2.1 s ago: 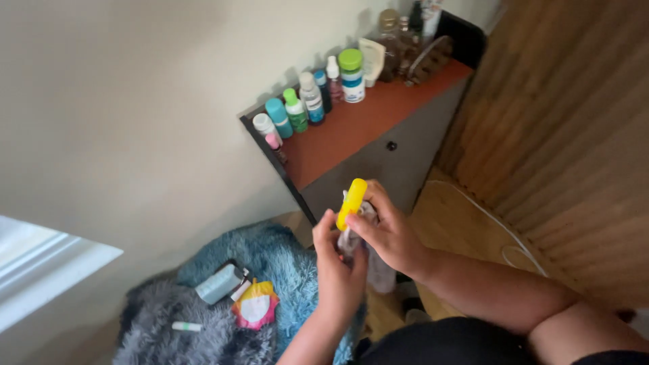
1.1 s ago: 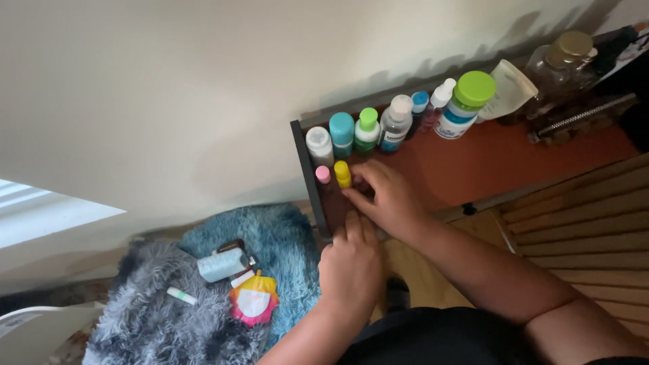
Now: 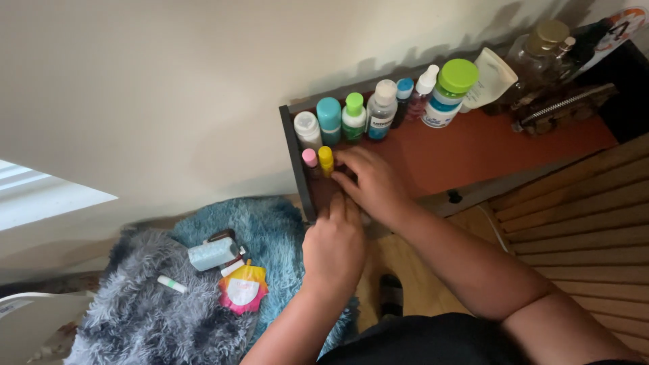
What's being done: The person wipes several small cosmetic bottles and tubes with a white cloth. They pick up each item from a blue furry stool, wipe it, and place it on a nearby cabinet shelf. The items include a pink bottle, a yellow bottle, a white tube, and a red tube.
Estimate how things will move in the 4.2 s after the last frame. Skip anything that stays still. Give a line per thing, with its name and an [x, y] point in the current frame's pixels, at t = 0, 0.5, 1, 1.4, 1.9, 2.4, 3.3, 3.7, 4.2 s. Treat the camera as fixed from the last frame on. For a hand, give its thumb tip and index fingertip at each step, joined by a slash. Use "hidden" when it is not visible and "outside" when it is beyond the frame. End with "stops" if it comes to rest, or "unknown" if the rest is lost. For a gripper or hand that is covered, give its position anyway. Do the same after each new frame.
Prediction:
yellow tube: [326, 160] [304, 154] stops
white cloth with orange trim: hidden hidden hidden [343, 249] [339, 352] outside outside outside [241, 294]
left hand: [351, 225]/[345, 196] [353, 225]/[347, 199] [350, 227]/[344, 197] [327, 265]/[334, 233] outside/[322, 353] outside outside outside [203, 268]/[204, 256]
right hand: [334, 175]/[336, 158] [337, 176]/[340, 169] [343, 181]/[345, 174] [350, 249]/[356, 229] [359, 354]/[356, 343] outside outside [179, 364]/[177, 343] [237, 286]/[247, 276]

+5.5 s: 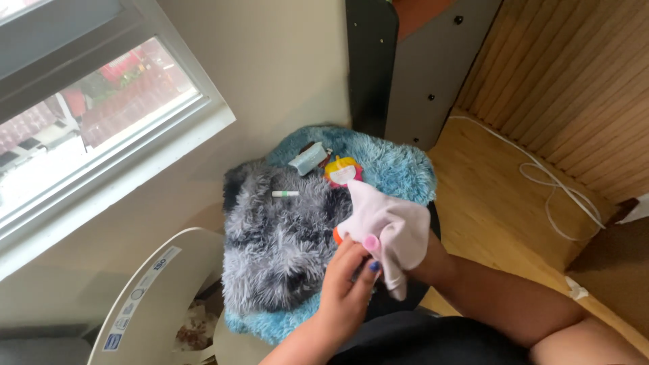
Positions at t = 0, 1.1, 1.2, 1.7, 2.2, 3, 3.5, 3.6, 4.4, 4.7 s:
white cloth with orange trim: [389, 227] [516, 245] [559, 242] [633, 241] [616, 247] [581, 232] [589, 222] [602, 223] [581, 226] [586, 225]
white tube with pink end: [372, 246] [488, 259] [540, 255] [634, 248] [628, 250] [574, 225] [573, 207] [565, 210] [564, 225] [582, 221]
left hand: [375, 262]/[380, 249] [462, 259]/[471, 234] [518, 272]/[527, 235] [630, 267]/[641, 247] [614, 267]/[624, 270] [555, 243]/[574, 236] [571, 232]/[584, 213] [574, 239]/[579, 217] [569, 256]/[553, 242] [580, 261]/[574, 257]
right hand: [367, 245]/[359, 219] [519, 273]/[498, 234] [560, 277]/[535, 233] [637, 258]/[607, 228] [618, 267]/[595, 241] [570, 250]/[556, 216] [574, 232]/[569, 207] [584, 231]/[572, 205] [568, 246]/[556, 215] [577, 248]/[554, 212]

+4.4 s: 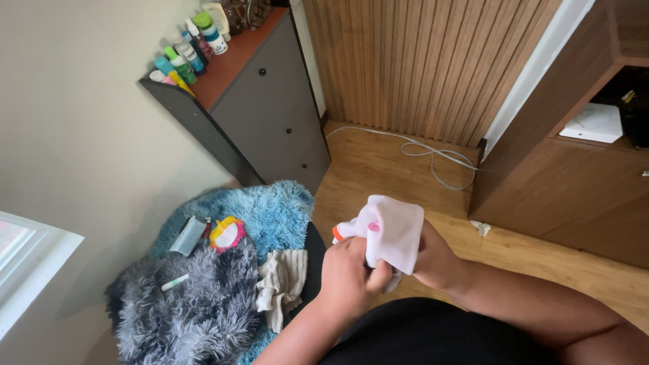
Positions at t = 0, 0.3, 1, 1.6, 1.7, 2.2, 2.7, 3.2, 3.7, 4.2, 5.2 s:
white cloth with orange trim: [389, 232] [388, 232] [395, 228] [394, 227] [393, 228] [389, 231] [391, 263] [394, 250] [388, 261] [385, 251] [385, 262]
white tube with pink end: [373, 238] [377, 233] [385, 226] [380, 236] [379, 240] [376, 245] [372, 302] [364, 250] [349, 246] [361, 242] [351, 240]
left hand: [388, 262]/[377, 253] [390, 268]/[391, 263] [396, 257]/[393, 247] [391, 260]/[383, 247] [390, 260]/[381, 248] [392, 261]/[382, 244] [389, 278]/[402, 274] [378, 257]/[371, 235] [343, 247]/[361, 232] [369, 249]/[363, 232] [348, 250]/[368, 221]
right hand: [383, 255]/[373, 228] [384, 256]/[367, 228] [392, 246]/[378, 221] [393, 248]/[382, 230] [392, 246]/[381, 227] [389, 253]/[374, 231] [397, 253]/[382, 228] [387, 259]/[374, 235] [392, 265]/[368, 237] [378, 255]/[361, 234] [390, 259]/[367, 235]

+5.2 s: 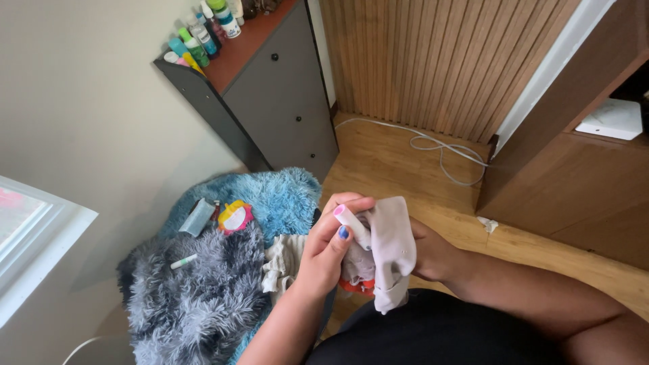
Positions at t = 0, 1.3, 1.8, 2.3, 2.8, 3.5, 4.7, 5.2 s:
white cloth with orange trim: [385, 250] [399, 269] [443, 235] [475, 195] [398, 151] [296, 87] [276, 85] [275, 81]
white tube with pink end: [352, 225] [378, 251] [433, 226] [465, 173] [371, 113] [268, 68] [222, 76] [219, 68]
left hand: [349, 234]/[370, 208] [377, 259]/[378, 237] [429, 236]/[428, 220] [458, 180]/[452, 168] [370, 123]/[364, 112] [278, 86]/[262, 72] [267, 86]/[230, 79] [268, 85]/[231, 76]
right hand: [390, 248]/[368, 223] [403, 265]/[378, 244] [439, 236]/[415, 212] [478, 196]/[455, 187] [385, 138]/[367, 110] [276, 79]/[268, 68] [232, 84]/[227, 80] [234, 78]/[218, 64]

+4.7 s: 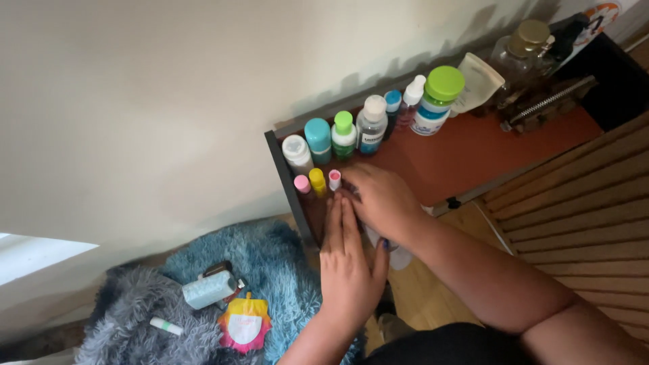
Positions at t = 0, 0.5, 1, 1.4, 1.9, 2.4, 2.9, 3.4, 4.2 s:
white cloth with orange trim: [393, 251] [396, 254] [383, 280] outside outside outside outside outside outside
white tube with pink end: [335, 180] [326, 163] stops
white tube with green band: [166, 326] [166, 326] [166, 326] [166, 326] [166, 326] [166, 326] [166, 326] [166, 326] outside
left hand: [381, 242]/[341, 198] [384, 244]/[345, 198] [372, 291]/[346, 237] [358, 352]/[347, 298] outside outside outside [145, 358]/[149, 344] outside
right hand: [341, 191]/[340, 177] [349, 190]/[346, 156] [376, 254]/[370, 223] outside outside outside outside outside/[187, 346] outside

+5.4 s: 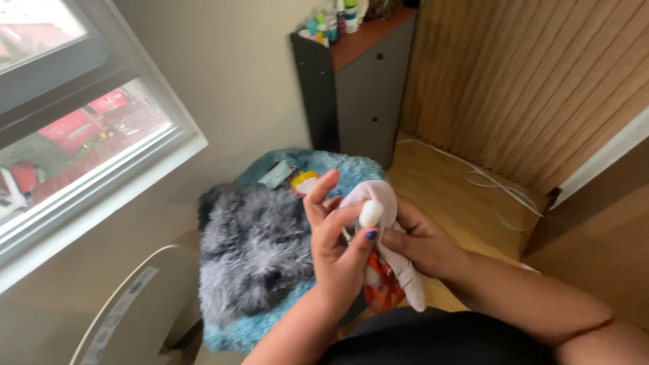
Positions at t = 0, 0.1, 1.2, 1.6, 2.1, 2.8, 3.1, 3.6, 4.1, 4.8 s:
white cloth with orange trim: [383, 238] [406, 227] [425, 240] [422, 214] [429, 203] [439, 194] [443, 199] [490, 177] [547, 133] [424, 55]
white tube with green band: [370, 214] [383, 182] [401, 183] [381, 173] [386, 173] [423, 196] [425, 196] [483, 172] [549, 127] [423, 62]
left hand: [374, 227]/[369, 210] [396, 210]/[386, 196] [403, 192]/[414, 178] [368, 172]/[379, 157] [378, 175]/[383, 160] [418, 205]/[413, 199] [413, 206]/[410, 200] [476, 188]/[468, 176] [536, 144]/[530, 126] [424, 80]/[415, 69]
right hand: [387, 233]/[368, 202] [406, 213]/[389, 187] [429, 202]/[402, 208] [426, 198]/[414, 185] [427, 202]/[418, 184] [442, 179]/[429, 176] [448, 186]/[437, 178] [493, 182]/[494, 167] [580, 125]/[537, 114] [422, 78]/[418, 54]

